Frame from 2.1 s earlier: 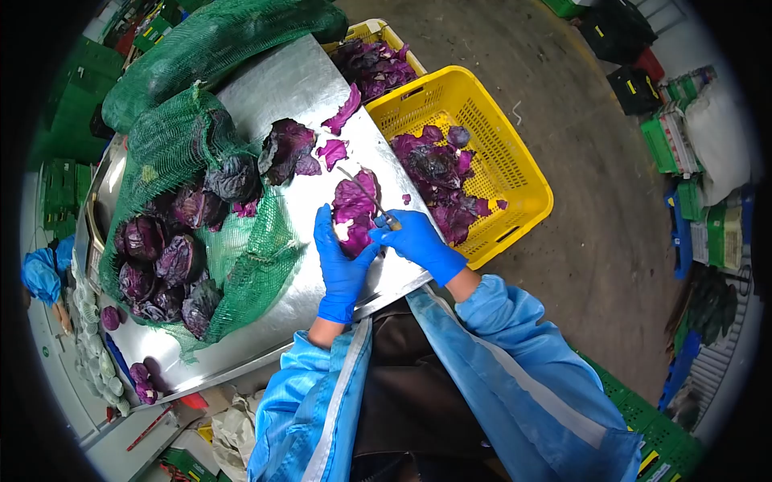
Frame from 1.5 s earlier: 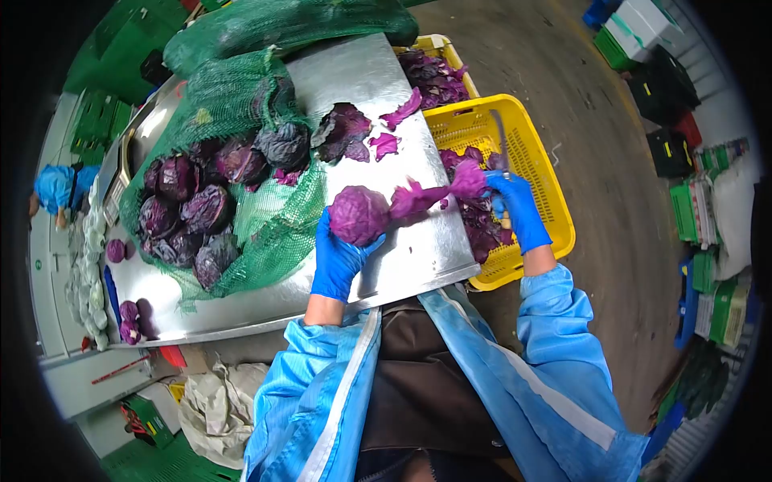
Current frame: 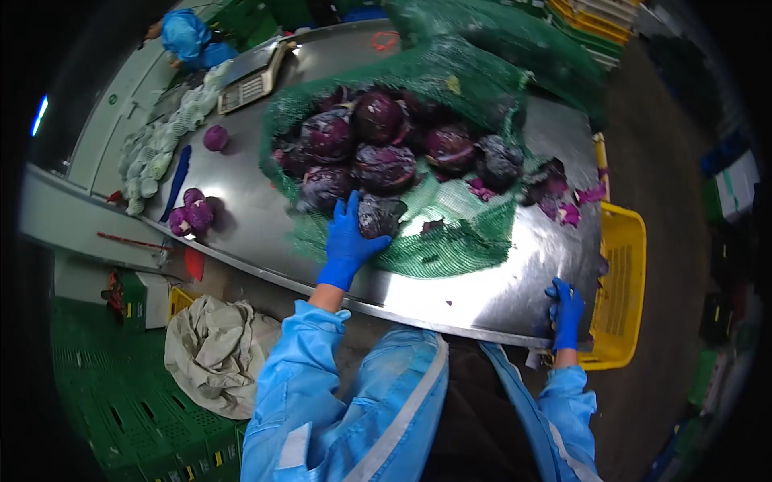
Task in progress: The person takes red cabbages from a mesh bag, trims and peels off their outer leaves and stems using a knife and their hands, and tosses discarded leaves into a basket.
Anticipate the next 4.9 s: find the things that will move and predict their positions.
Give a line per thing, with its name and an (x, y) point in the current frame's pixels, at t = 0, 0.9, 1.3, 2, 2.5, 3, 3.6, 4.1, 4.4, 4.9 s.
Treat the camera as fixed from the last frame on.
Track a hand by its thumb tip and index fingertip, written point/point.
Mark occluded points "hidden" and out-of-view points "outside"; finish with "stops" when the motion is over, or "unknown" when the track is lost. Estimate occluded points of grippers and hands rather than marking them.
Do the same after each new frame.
knife: hidden (577, 266) (583, 283) (571, 279) (594, 280) (590, 251) (586, 257) (613, 266) (592, 251) (603, 265)
red cabbage: (379, 217) (552, 265) (579, 257) (577, 246) (574, 265) (575, 266) (588, 262) (585, 276) (589, 275) (597, 268)
left hand: (386, 241)/(352, 193) (546, 292)/(536, 234) (574, 279)/(564, 226) (573, 267)/(557, 216) (572, 282)/(548, 225) (563, 286)/(542, 229) (591, 276)/(582, 241) (568, 299)/(581, 239) (570, 289)/(581, 236) (593, 286)/(582, 235)
right hand: (559, 283)/(556, 282) (574, 272)/(558, 284) (574, 297)/(578, 295) (566, 289)/(570, 290) (580, 291)/(586, 273) (587, 268)/(593, 253) (588, 283)/(607, 259) (608, 264)/(607, 268) (589, 266)/(595, 245) (602, 273)/(614, 255)

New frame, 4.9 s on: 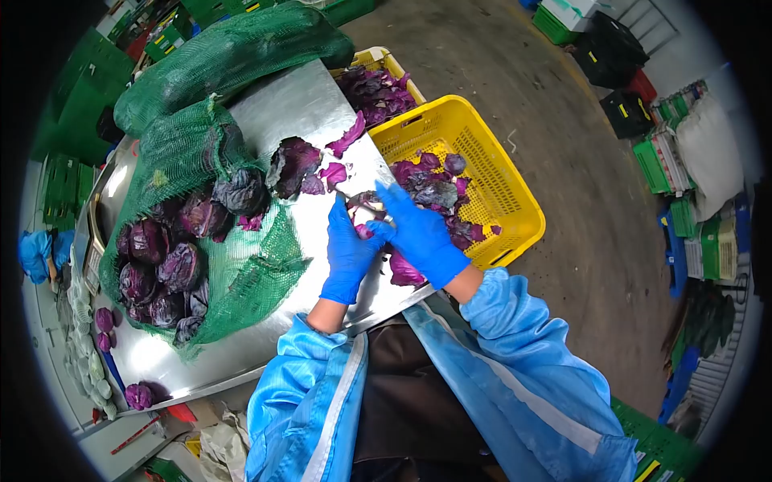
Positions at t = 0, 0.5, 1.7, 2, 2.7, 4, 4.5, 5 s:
knife: (372, 211) (398, 173) (373, 185) (376, 187) (432, 188) hidden (411, 204) (377, 213)
red cabbage: (367, 219) (382, 216) (379, 215) (380, 217) (370, 235) (379, 213) (370, 228) (362, 221)
left hand: (388, 232)/(339, 196) (388, 234)/(360, 181) (385, 220)/(356, 183) (387, 226)/(360, 187) (373, 263)/(344, 208) (393, 237)/(373, 192) (378, 256)/(347, 202) (375, 250)/(343, 199)
right hand: (373, 221)/(384, 188) (405, 196)/(408, 185) (385, 184)/(402, 192) (386, 193)/(400, 201) (425, 197)/(436, 194) (389, 195)/(396, 191) (394, 212)/(418, 190) (367, 227)/(380, 197)

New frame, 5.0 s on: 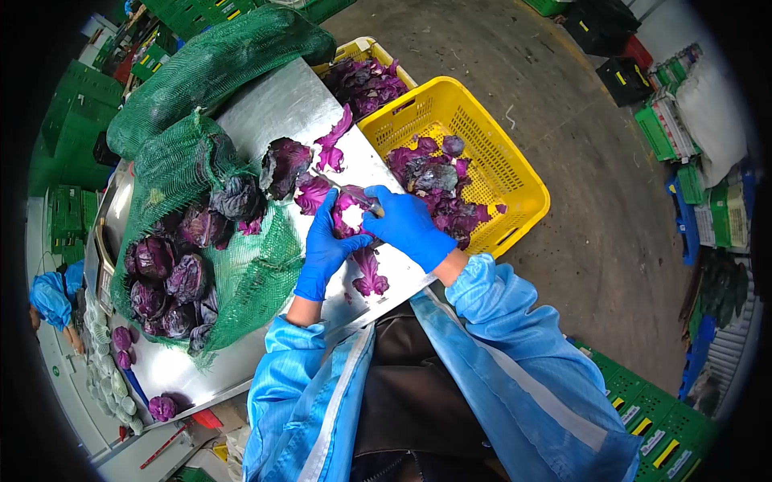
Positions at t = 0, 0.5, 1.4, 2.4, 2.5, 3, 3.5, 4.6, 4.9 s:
knife: (369, 205) (367, 205) (364, 205) (373, 194) (372, 195) (392, 181) (380, 189) (405, 208) (423, 198)
red cabbage: (355, 214) (359, 214) (360, 225) (377, 201) (376, 203) (390, 204) (384, 207) (372, 236) (369, 231)
left hand: (371, 242)/(334, 194) (372, 234)/(328, 198) (352, 247)/(339, 195) (402, 222)/(354, 189) (404, 220)/(355, 188) (413, 216)/(359, 180) (407, 225)/(362, 188) (397, 262)/(345, 219) (390, 259)/(344, 211)
right hand: (359, 219)/(371, 187) (389, 184)/(381, 199) (355, 222)/(350, 189) (396, 211)/(398, 184) (396, 211)/(401, 188) (401, 181)/(414, 190) (398, 204)/(406, 199) (384, 227)/(404, 220) (423, 226)/(427, 213)

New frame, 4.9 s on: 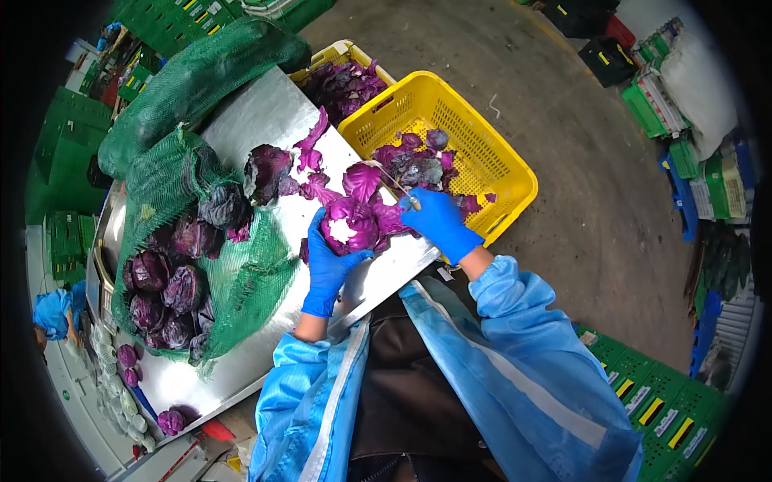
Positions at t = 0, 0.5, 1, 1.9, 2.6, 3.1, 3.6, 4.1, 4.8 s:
knife: (399, 189) (382, 215) (404, 150) (407, 128) (337, 192) (364, 166) (322, 191) (337, 193) (361, 164)
red cabbage: (349, 227) (349, 219) (323, 220) (292, 224) (290, 218) (279, 219) (277, 220) (298, 228) (282, 240)
left hand: (372, 253)/(323, 210) (365, 228)/(319, 214) (297, 230)/(310, 216) (276, 250)/(283, 221) (273, 234)/(298, 212) (264, 239)/(285, 211) (252, 238)/(288, 205) (287, 229)/(306, 212) (343, 240)/(333, 216)
right hand: (402, 217)/(405, 204) (372, 228)/(379, 207) (402, 161)/(398, 150) (386, 159)/(398, 155) (325, 202)/(332, 189) (349, 179)/(369, 170) (322, 240)/(323, 211) (324, 195)/(329, 187) (348, 178)/(351, 141)

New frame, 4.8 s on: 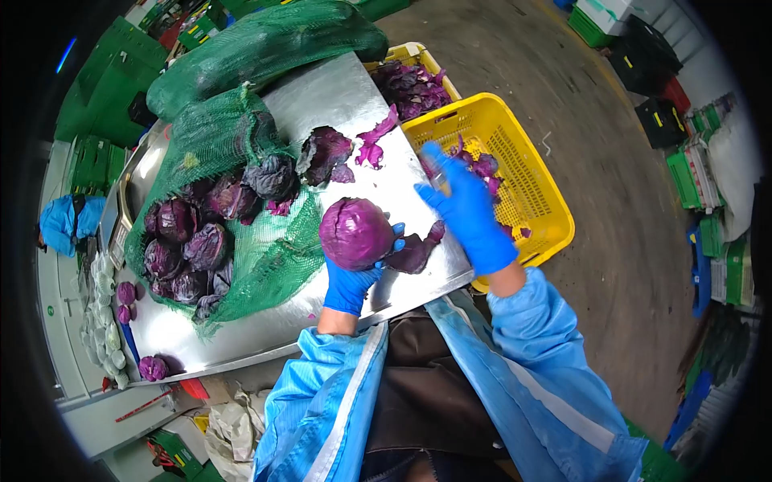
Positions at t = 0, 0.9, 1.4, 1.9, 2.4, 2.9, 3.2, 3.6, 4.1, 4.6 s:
knife: (435, 176) (388, 214) (388, 237) (407, 247) (428, 244) (404, 250) (399, 271) (414, 269) (411, 253) (403, 227)
red cabbage: (356, 234) (166, 342) (123, 331) stops
red cabbage: (176, 221) (176, 221) (172, 215) (203, 232) (397, 161) (507, 211) stops
dark gray-leaved red cabbage: (270, 176) (270, 176) (270, 176) (270, 176) (270, 176) (273, 180) (281, 176) (288, 210) (377, 236) (381, 227)
left hand: (396, 243)/(389, 217) (163, 333)/(165, 323) (187, 211)/(156, 214) (181, 245)/(187, 226) (281, 200)/(334, 176) (275, 177)/(248, 162) (295, 181)/(256, 161) (301, 228)/(256, 194) (382, 262)/(358, 206) (386, 248)/(363, 198)
right hand: (419, 185)/(431, 150) (380, 229)/(380, 222) (386, 264)/(385, 256) (401, 266)/(401, 256) (418, 263)/(414, 256) (404, 279)/(399, 272) (395, 289)/(392, 281) (404, 282)/(405, 273) (406, 261)/(411, 256) (409, 246)/(419, 243)

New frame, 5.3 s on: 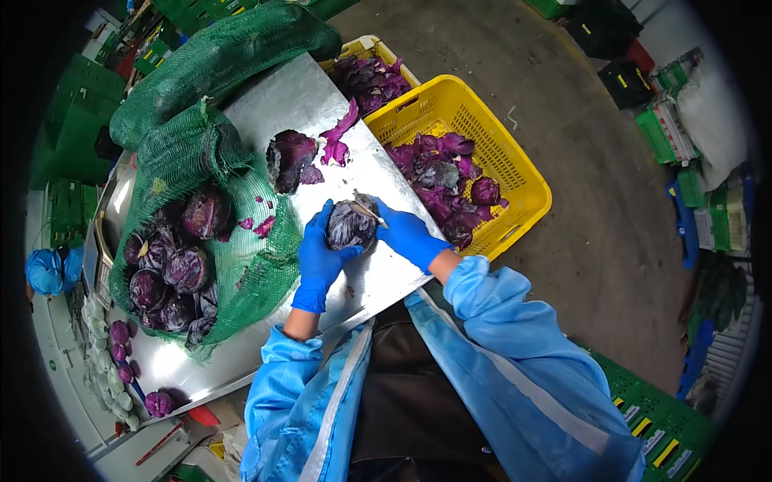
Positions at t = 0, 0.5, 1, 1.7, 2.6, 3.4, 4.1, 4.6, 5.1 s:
knife: (369, 213) (362, 194) (443, 167) hidden (400, 165) (372, 201) (405, 165) (415, 200) (387, 213)
dark gray-leaved red cabbage: (351, 225) (370, 220) (361, 237) (369, 228) (363, 233) (366, 215) (352, 236) (347, 228) (362, 232)
left hand: (359, 247)/(330, 202) (362, 235)/(346, 199) (373, 252)/(340, 214) (382, 244)/(347, 201) (380, 253)/(338, 210) (385, 235)/(350, 192) (367, 256)/(325, 224) (355, 244)/(319, 219) (385, 253)/(337, 222)
right hand: (381, 228)/(377, 206) (398, 233)/(386, 187) (431, 170)/(436, 160) (386, 201)/(387, 168) (388, 182)/(397, 176) (385, 224)/(390, 187) (393, 180)/(408, 178) (409, 215)/(422, 208) (372, 219)/(383, 212)

